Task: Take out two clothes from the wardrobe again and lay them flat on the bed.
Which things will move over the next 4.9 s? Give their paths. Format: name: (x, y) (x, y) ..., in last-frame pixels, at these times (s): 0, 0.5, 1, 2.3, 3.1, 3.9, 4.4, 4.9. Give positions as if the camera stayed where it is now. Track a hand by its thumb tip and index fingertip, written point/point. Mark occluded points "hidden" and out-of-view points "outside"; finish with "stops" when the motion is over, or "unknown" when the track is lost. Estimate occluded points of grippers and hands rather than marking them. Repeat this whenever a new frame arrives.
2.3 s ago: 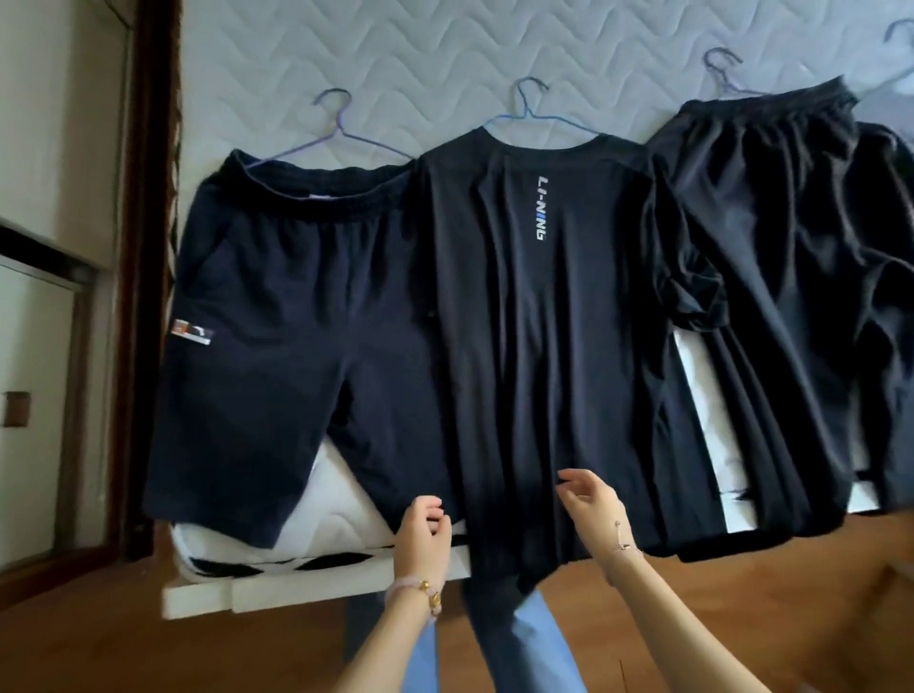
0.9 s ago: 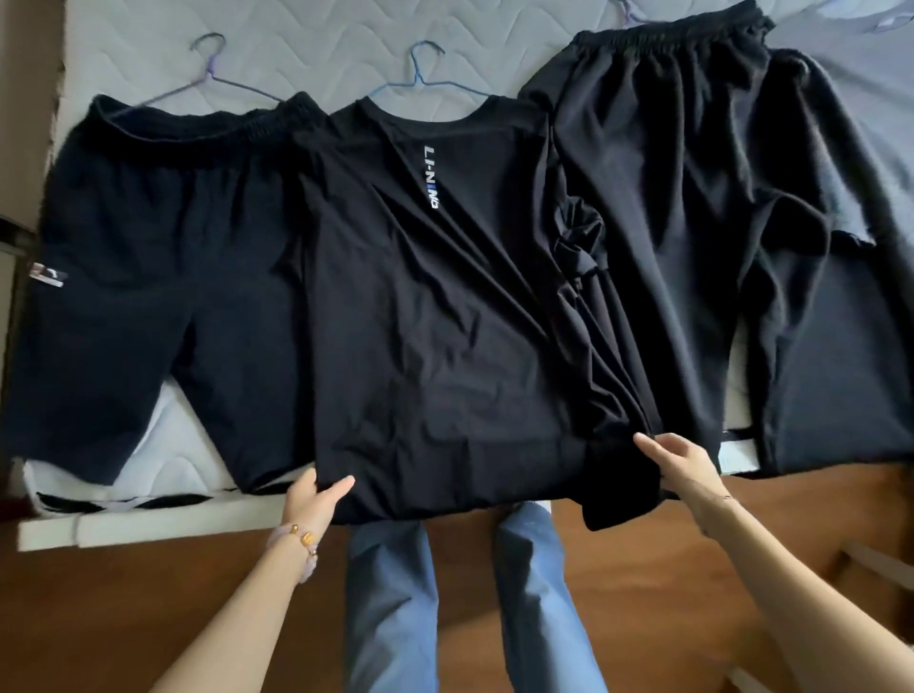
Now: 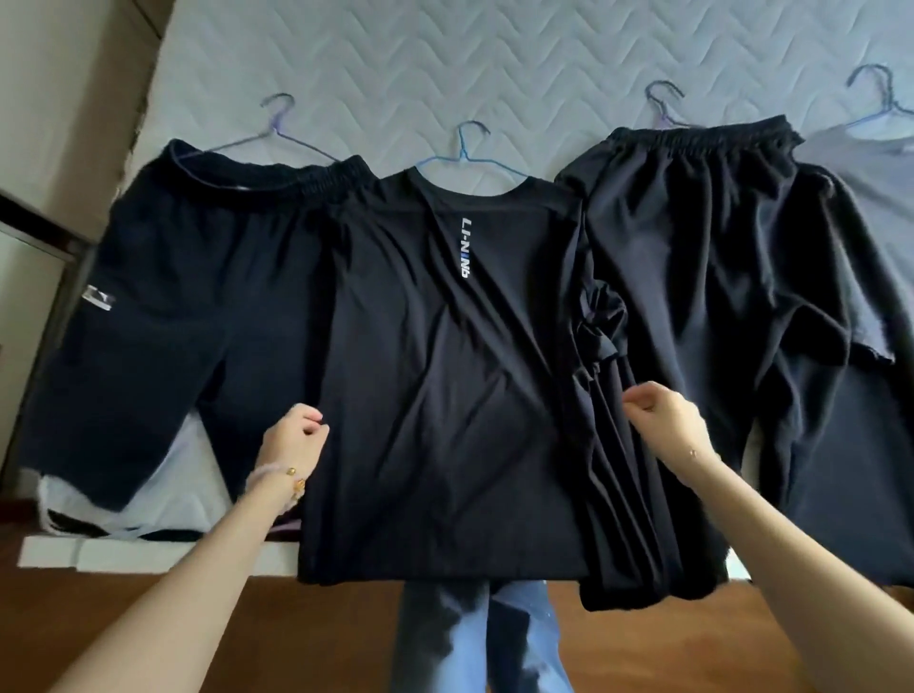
black Li-Ning T-shirt on blue hanger: (464, 379) (458, 359) (457, 344) (454, 306) (461, 311) (449, 341) stops
left hand: (324, 429)/(322, 425) (366, 187)/(356, 187) (364, 192)/(359, 190) (353, 136)/(346, 128) (507, 287)/(513, 261) (565, 346)/(566, 332) (636, 506)/(662, 500) (812, 509)/(750, 479)
right hand: (630, 410)/(620, 404) (559, 199)/(564, 186) (575, 207)/(575, 206) (601, 144)/(603, 139) (624, 216)/(630, 216) (758, 342)/(754, 343) (863, 481)/(864, 470) outside

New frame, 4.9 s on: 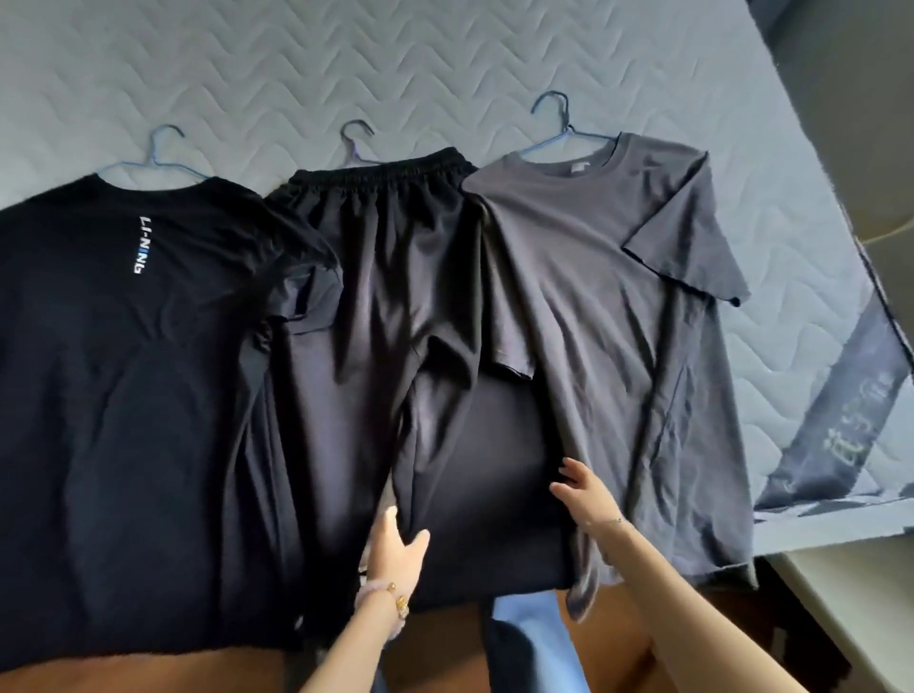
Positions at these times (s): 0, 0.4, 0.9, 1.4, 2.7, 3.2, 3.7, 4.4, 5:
black trousers on purple hanger: (407, 357) (409, 358) (416, 352) (421, 363) (428, 361) (424, 365) (419, 362) stops
left hand: (426, 535)/(395, 509) (421, 493)/(416, 513) (485, 516)/(479, 539) (508, 610)/(508, 598) (281, 611)/(282, 591) (316, 571)/(332, 552) (314, 583)/(325, 575) (251, 613)/(261, 602) (217, 649)/(226, 628)
right hand: (555, 492)/(567, 463) (535, 470)/(550, 467) (608, 464)/(624, 491) (595, 607)/(619, 617) (327, 549)/(340, 545) (372, 533)/(368, 525) (380, 609)/(353, 584) (392, 593)/(385, 610) (383, 600)/(383, 594)

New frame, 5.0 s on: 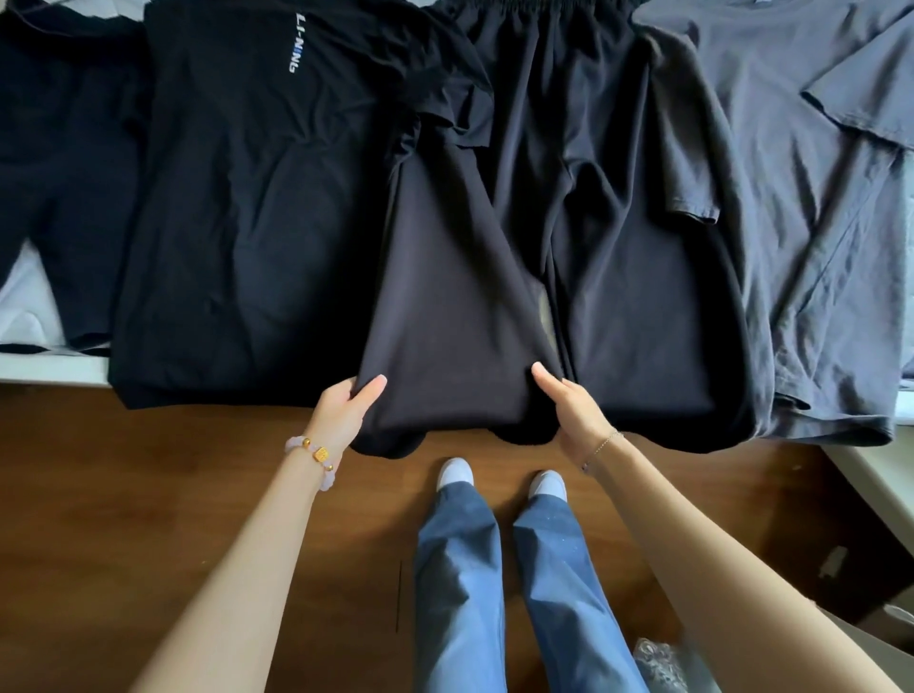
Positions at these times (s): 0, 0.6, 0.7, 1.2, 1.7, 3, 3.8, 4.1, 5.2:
gray cat T-shirt on blue hanger: (807, 200) (807, 200) (807, 200) (807, 200) (807, 200) (807, 189) (846, 208) (826, 215) (834, 231)
left hand: (384, 375)/(380, 374) (365, 474)/(360, 476) (366, 474)/(360, 461) (445, 369)/(462, 373) (722, 362)/(751, 361) (741, 326)/(735, 330) (750, 306)/(730, 321) (791, 348)/(739, 341) (713, 141)/(677, 122)
right hand: (526, 369)/(515, 378) (503, 484)/(502, 477) (509, 482)/(508, 469) (688, 423)/(671, 424) outside outside outside outside outside

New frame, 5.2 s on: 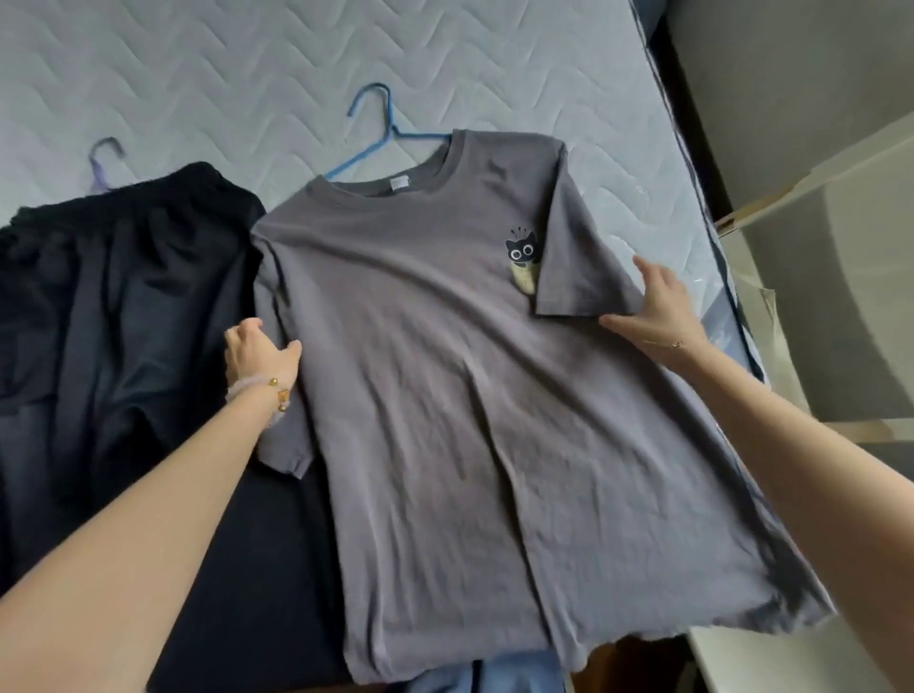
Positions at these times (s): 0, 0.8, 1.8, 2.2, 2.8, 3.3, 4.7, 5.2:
gray cat T-shirt on blue hanger: (478, 393) (469, 370) (477, 327) (498, 342) stops
left hand: (297, 339)/(260, 322) (286, 232)/(276, 261) (321, 147)/(317, 163) (324, 148)/(302, 133) (223, 298)/(243, 289) outside unknown
right hand: (601, 323)/(633, 261) (597, 160)/(608, 137) (586, 98)/(591, 98) (580, 100)/(598, 81) (617, 264)/(606, 269) (623, 623)/(618, 648) unknown

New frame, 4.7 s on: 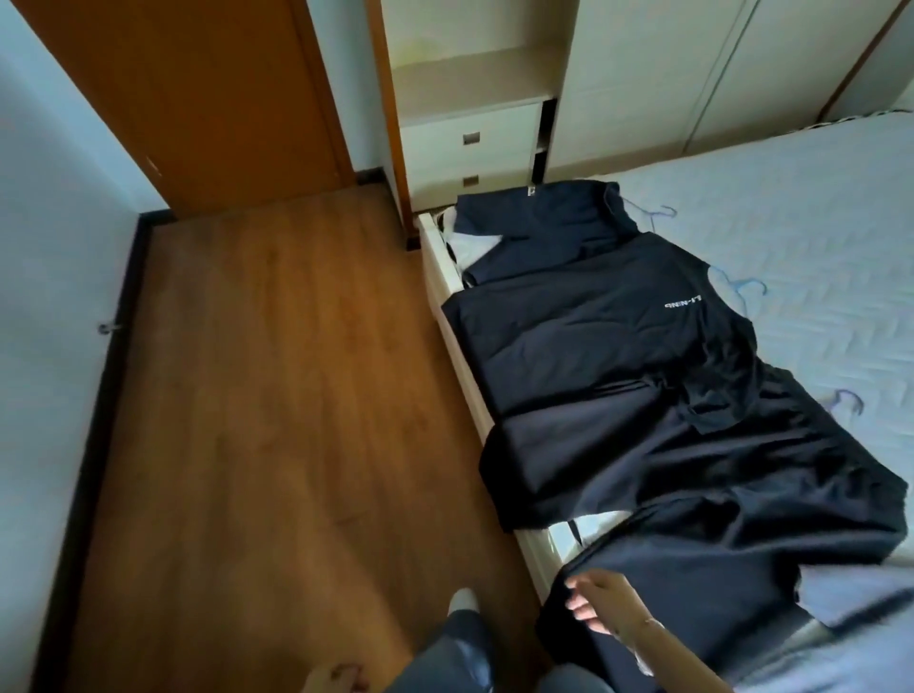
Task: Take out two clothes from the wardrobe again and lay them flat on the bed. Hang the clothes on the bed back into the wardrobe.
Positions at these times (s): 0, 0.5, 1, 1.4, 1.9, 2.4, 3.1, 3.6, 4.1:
navy shorts on purple hanger: (543, 229) (543, 229) (543, 229) (543, 229) (543, 229) (539, 261) (542, 169) (498, 143) (437, 107)

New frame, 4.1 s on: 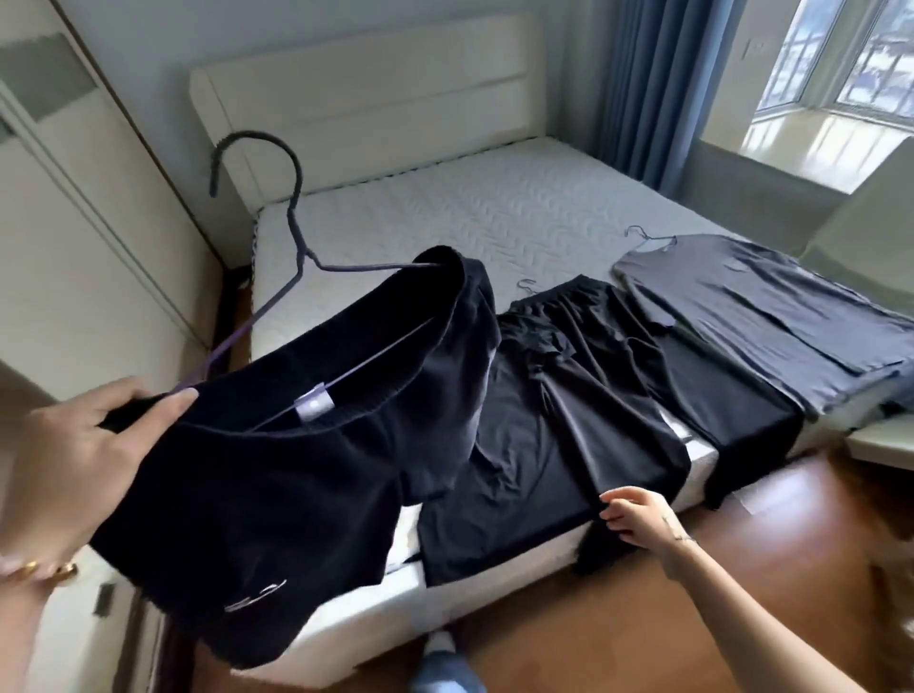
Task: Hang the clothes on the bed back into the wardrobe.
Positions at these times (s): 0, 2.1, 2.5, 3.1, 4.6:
black trousers on purple hanger: (636, 372) hidden hidden (631, 369) (387, 345)
navy shorts on purple hanger: (293, 493) hidden hidden (546, 373) (283, 633)

